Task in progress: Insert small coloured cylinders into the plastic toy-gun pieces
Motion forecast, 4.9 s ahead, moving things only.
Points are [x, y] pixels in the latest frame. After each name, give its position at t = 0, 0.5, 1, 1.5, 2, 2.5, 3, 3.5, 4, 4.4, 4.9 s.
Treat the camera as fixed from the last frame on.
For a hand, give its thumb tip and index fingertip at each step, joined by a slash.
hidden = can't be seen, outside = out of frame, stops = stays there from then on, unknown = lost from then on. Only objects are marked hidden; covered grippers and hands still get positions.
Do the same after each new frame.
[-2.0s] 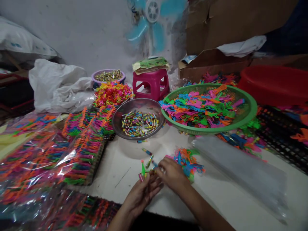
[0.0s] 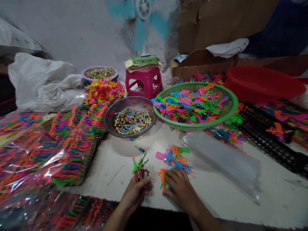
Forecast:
stack of clear plastic bags: [224, 161] [224, 161] [224, 161] [224, 161] [219, 158] [214, 169] [208, 184] [291, 216] [292, 200] stops
bunch of small coloured cylinders: [141, 175] [147, 174] [150, 179] [160, 187] [144, 178] [162, 181] [182, 180] [226, 202] [169, 189] [149, 174] [155, 169]
green and orange toy-gun piece: [164, 180] [163, 177] [165, 175] [171, 174] [155, 171] [173, 176] [191, 178] [245, 206] [184, 186] [214, 145] [214, 145]
blue toy-gun piece: hidden hidden hidden hidden hidden hidden [166, 161] [166, 161] [166, 161] [166, 161] [171, 169]
left hand: [151, 177]/[148, 177] [159, 175]/[156, 174] [161, 181]/[158, 180] [169, 193]/[166, 197] [155, 178]/[150, 178] [174, 183]/[174, 180] [195, 188]/[194, 183] [249, 223]/[248, 216] [182, 196]/[179, 193] [158, 173]/[155, 170] [164, 170]/[162, 169]
right hand: [165, 191]/[162, 175] [166, 167]/[166, 174] [163, 169]/[165, 176] [167, 175]/[165, 179] [246, 158]/[250, 155] [227, 167]/[230, 167] [210, 186]/[207, 176] outside/[297, 226] unknown

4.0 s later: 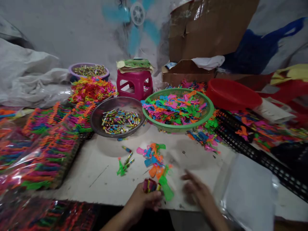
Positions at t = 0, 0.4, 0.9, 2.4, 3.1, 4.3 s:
bunch of small coloured cylinders: [151, 186] [133, 173] [139, 168] [135, 172] [140, 173] [135, 170]
green and orange toy-gun piece: [165, 183] [193, 145] [193, 145] [193, 145] [193, 145] hidden
blue toy-gun piece: [151, 161] [151, 161] [155, 167] [187, 148] [175, 138] [175, 138]
pink and orange toy-gun piece: [157, 171] [157, 171] [157, 171] [157, 171] [150, 174] [188, 154]
left hand: [162, 192]/[160, 190] [142, 172]/[140, 170] [148, 169]/[146, 168] [145, 171]/[144, 169] [150, 172]/[149, 176] [140, 165]/[142, 166]

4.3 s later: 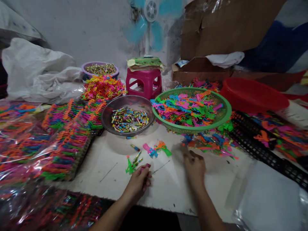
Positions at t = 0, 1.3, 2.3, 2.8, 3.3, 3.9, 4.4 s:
bunch of small coloured cylinders: [144, 169] [151, 174] [136, 167] [132, 166] [142, 169] stops
green and orange toy-gun piece: [164, 148] [162, 163] hidden hidden hidden hidden hidden
pink and blue toy-gun piece: [150, 150] [150, 150] [150, 150] [148, 156] [153, 175] [157, 164] [171, 159]
left hand: [150, 165]/[151, 166] [158, 176]/[159, 173] [137, 162]/[139, 163] [141, 163]/[140, 163] [148, 166]/[148, 170] [154, 170]/[150, 169] [148, 170]/[148, 166]
right hand: [185, 151]/[189, 151] [159, 171]/[158, 176] [144, 168]/[144, 168] [149, 153]/[154, 153] [154, 175]/[152, 167] [156, 162]/[155, 164] [171, 157]/[171, 162]

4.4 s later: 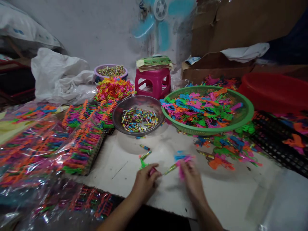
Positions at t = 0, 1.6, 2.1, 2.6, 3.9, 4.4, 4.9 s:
bunch of small coloured cylinders: [152, 171] [116, 137] [107, 151] [95, 167] [136, 156] [139, 168] [136, 159]
green toy-gun piece: [143, 164] [114, 139] hidden hidden hidden hidden hidden
blue and gold cylinder: [145, 148] [145, 148] [145, 148] [145, 148] [137, 153] hidden hidden
left hand: [159, 171]/[158, 168] [124, 138]/[122, 139] unknown

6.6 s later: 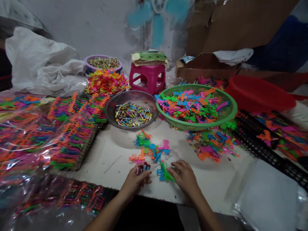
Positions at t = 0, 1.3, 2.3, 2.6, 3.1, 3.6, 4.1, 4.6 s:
bunch of small coloured cylinders: [142, 169] [153, 175] [151, 170] [149, 172] [150, 175] [141, 178] [145, 176] [146, 176]
pink and blue toy-gun piece: [164, 149] [164, 149] [168, 157] [164, 160] [164, 160] [199, 141] hidden hidden
orange and blue toy-gun piece: [153, 153] [153, 153] [153, 153] [153, 153] [153, 153] [153, 153] [173, 152] [175, 155]
left hand: [150, 170]/[149, 167] [159, 176]/[158, 175] [156, 170]/[157, 167] [155, 171]/[157, 169] [156, 175]/[159, 175] [152, 172]/[149, 165] [151, 175]/[150, 166] [152, 170]/[151, 167]
right hand: [168, 170]/[169, 167] [173, 164]/[175, 166] [166, 161]/[166, 166] [163, 161]/[162, 165] [164, 165]/[163, 170] [189, 149]/[189, 148] [168, 158]/[171, 159] [173, 160]/[176, 164]

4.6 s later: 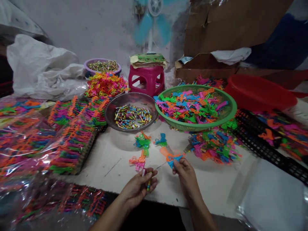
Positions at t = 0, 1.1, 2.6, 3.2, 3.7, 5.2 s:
bunch of small coloured cylinders: [146, 178] [150, 173] [127, 161] [128, 161] [145, 169] hidden
orange and blue toy-gun piece: [172, 158] [162, 163] hidden hidden hidden hidden
pink and orange toy-gun piece: [138, 161] [138, 161] [138, 161] [153, 155] [155, 164] hidden
left hand: [152, 172]/[151, 169] [157, 177]/[156, 172] [132, 160]/[133, 159] [132, 163]/[132, 159] [148, 171]/[151, 174] [130, 134]/[132, 132]
right hand: [173, 161]/[176, 165] [161, 166]/[161, 170] [181, 153]/[181, 150] [149, 161]/[152, 164] [153, 163]/[151, 170] [185, 161]/[184, 157]

